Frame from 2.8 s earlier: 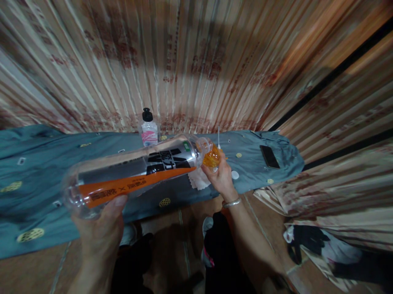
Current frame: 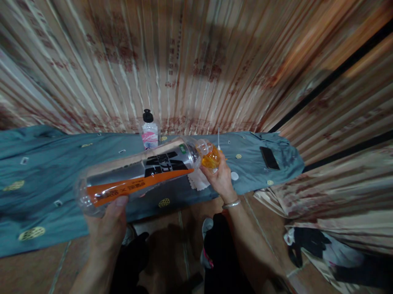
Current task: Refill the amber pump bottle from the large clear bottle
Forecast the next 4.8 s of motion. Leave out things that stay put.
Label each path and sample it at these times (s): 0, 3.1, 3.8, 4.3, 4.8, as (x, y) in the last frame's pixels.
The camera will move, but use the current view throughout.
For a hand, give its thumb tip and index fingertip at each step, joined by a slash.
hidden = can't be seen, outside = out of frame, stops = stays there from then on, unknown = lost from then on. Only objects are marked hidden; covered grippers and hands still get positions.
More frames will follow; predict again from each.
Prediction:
left hand: (130, 190)/(116, 175) (135, 202)/(107, 180) unknown

